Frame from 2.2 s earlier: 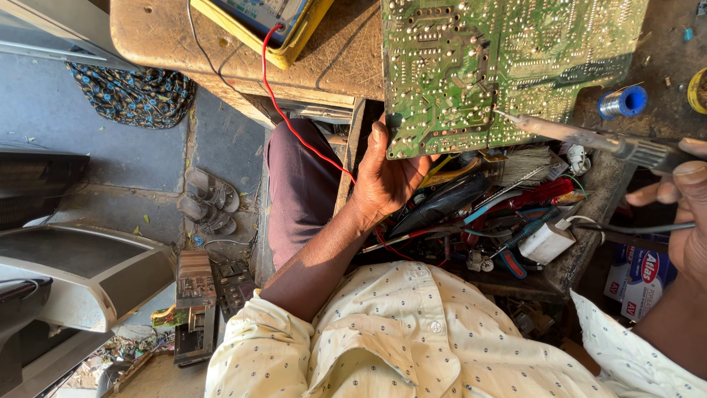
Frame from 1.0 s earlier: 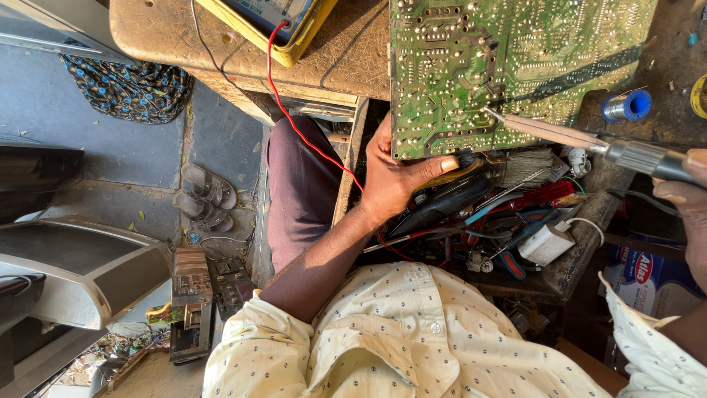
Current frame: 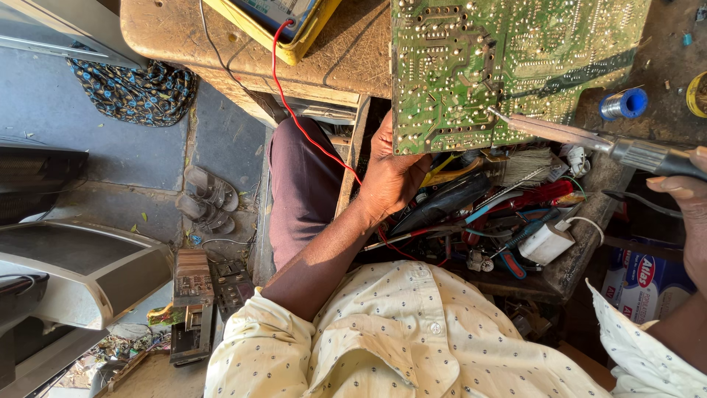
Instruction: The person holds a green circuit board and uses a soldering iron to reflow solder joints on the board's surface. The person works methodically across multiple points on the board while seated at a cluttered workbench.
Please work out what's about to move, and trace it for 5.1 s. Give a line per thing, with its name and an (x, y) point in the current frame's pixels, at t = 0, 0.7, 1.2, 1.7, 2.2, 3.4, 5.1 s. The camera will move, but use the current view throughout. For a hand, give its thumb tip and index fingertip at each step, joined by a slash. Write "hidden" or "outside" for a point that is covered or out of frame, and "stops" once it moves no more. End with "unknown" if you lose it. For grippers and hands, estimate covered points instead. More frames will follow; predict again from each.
left hand: (430, 144)/(420, 101) (456, 161)/(438, 107) (443, 160)/(428, 100) (434, 136)/(433, 107) (430, 133)/(428, 118) (459, 161)/(437, 98) (461, 160)/(442, 102)
right hand: (685, 176)/(665, 172) (684, 176)/(672, 166) (675, 165)/(668, 158) (685, 166)/(678, 147) (692, 173)/(686, 161) (674, 179)/(674, 161) outside/(692, 144)

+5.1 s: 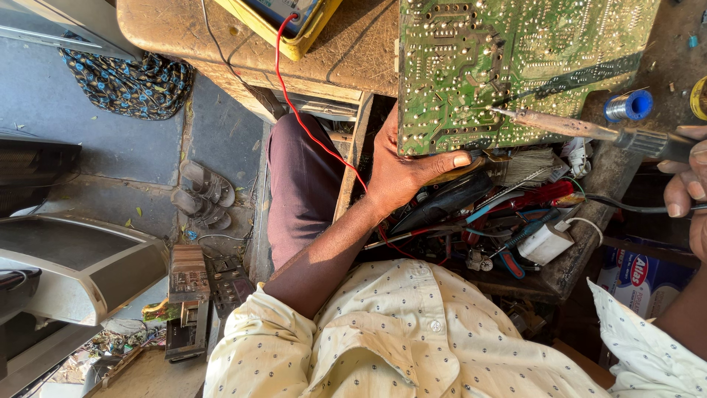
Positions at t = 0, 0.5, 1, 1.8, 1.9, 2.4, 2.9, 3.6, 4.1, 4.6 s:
left hand: (463, 160)/(444, 102) (463, 160)/(447, 115) (465, 160)/(457, 128) (466, 164)/(462, 137) stops
right hand: (705, 142)/(690, 146) (699, 133)/(684, 142) (655, 116)/(657, 115) (657, 146)/(660, 130) (659, 149)/(662, 132) (659, 158)/(665, 147) (661, 173)/(663, 150) (661, 140)/(668, 126) (660, 132)/(669, 117) (671, 161)/(681, 148)

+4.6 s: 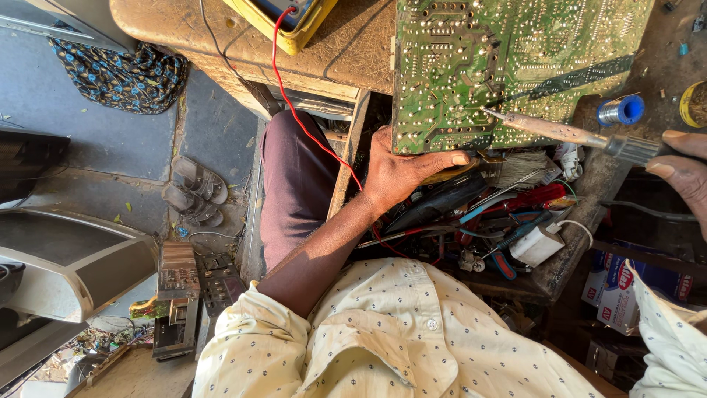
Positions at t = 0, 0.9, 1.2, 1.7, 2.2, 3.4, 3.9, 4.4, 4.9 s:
soldering iron: (611, 145) (604, 145) (600, 147) (601, 148) (597, 154) hidden (603, 152) (604, 152) (600, 161)
left hand: (462, 162)/(456, 139) (458, 161)/(454, 141) (457, 160)/(452, 139) (459, 162)/(454, 139) (460, 163)/(454, 140) (456, 162)/(450, 141) (457, 163)/(451, 142) (381, 128)/(429, 123) (370, 115)/(423, 102)
right hand: (657, 166)/(667, 154) (652, 163)/(657, 146) (644, 161)/(649, 144) (632, 158)/(646, 148) (639, 175)/(648, 167) unknown

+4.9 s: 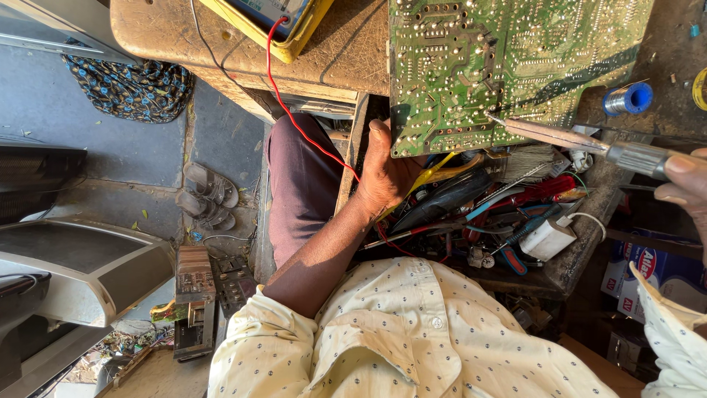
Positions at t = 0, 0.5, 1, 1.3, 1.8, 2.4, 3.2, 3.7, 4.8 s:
soldering iron: (613, 153) (585, 177) (568, 186) (571, 178) (556, 173) (559, 179) (562, 169) (571, 159) (566, 170)
left hand: (373, 117)/(427, 102) (374, 119)/(422, 108) (374, 121)/(421, 112) (371, 119)/(422, 110) (365, 112)/(427, 102) (366, 107)/(431, 81) (371, 107)/(435, 97) (372, 111)/(430, 99) (375, 110)/(416, 103)
right hand: (664, 179)/(655, 184) (616, 236)/(628, 208) (589, 267)/(584, 228) (581, 247)/(580, 207) (604, 237)/(578, 202) (584, 228)/(575, 203) (584, 227)/(577, 197) (586, 211)/(591, 182) (591, 226)/(592, 193)

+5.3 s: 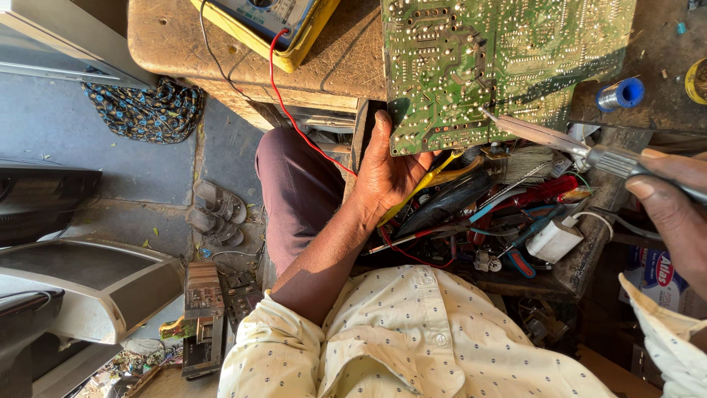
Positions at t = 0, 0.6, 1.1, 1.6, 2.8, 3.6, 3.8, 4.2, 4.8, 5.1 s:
soldering iron: (594, 156) (607, 153) (601, 152) (609, 141) (591, 142) (590, 133) (588, 130) (595, 122) (610, 127) (611, 120)
left hand: (379, 115)/(416, 110) (376, 122)/(412, 108) (372, 129)/(422, 111) (450, 160)/(446, 139) (455, 157)/(450, 138) (453, 157)/(447, 133) (449, 155)/(445, 131) (453, 155)/(450, 136) (457, 160)/(452, 137) (458, 159)/(452, 137)
right hand: (645, 189)/(653, 176) (668, 183)/(667, 172) (660, 182)/(659, 174) (656, 169)/(653, 171) (635, 160)/(643, 167) (623, 175)/(621, 159) (628, 152)/(634, 158) (633, 126)/(621, 131) (620, 129)/(609, 112) (619, 125)/(611, 117)

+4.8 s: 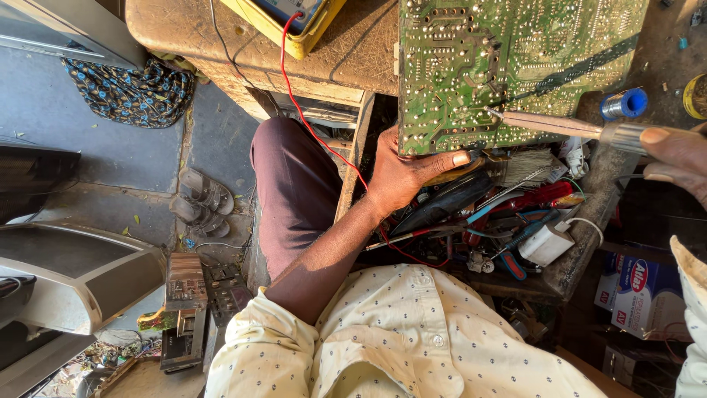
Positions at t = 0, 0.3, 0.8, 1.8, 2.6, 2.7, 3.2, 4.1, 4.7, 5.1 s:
soldering iron: (609, 135) (609, 128) (599, 139) (596, 142) (596, 140) (590, 145) (582, 143) (572, 144) (570, 142) (590, 140)
left hand: (461, 161)/(457, 138) (462, 161)/(457, 138) (463, 163)/(458, 144) (463, 162)/(457, 141) (461, 161)/(454, 135) (462, 162)/(455, 135) (460, 164)/(455, 139) (460, 164)/(455, 139) (459, 163)/(453, 142) (370, 131)/(430, 111)
right hand: (620, 137)/(607, 120) (618, 134)/(609, 125) (635, 145)/(625, 153) (626, 152)/(610, 163) (642, 160)/(655, 152) (625, 174)/(638, 156) (625, 182)/(633, 152) (605, 175)/(606, 160) (596, 182)/(601, 151) (616, 176)/(617, 153)

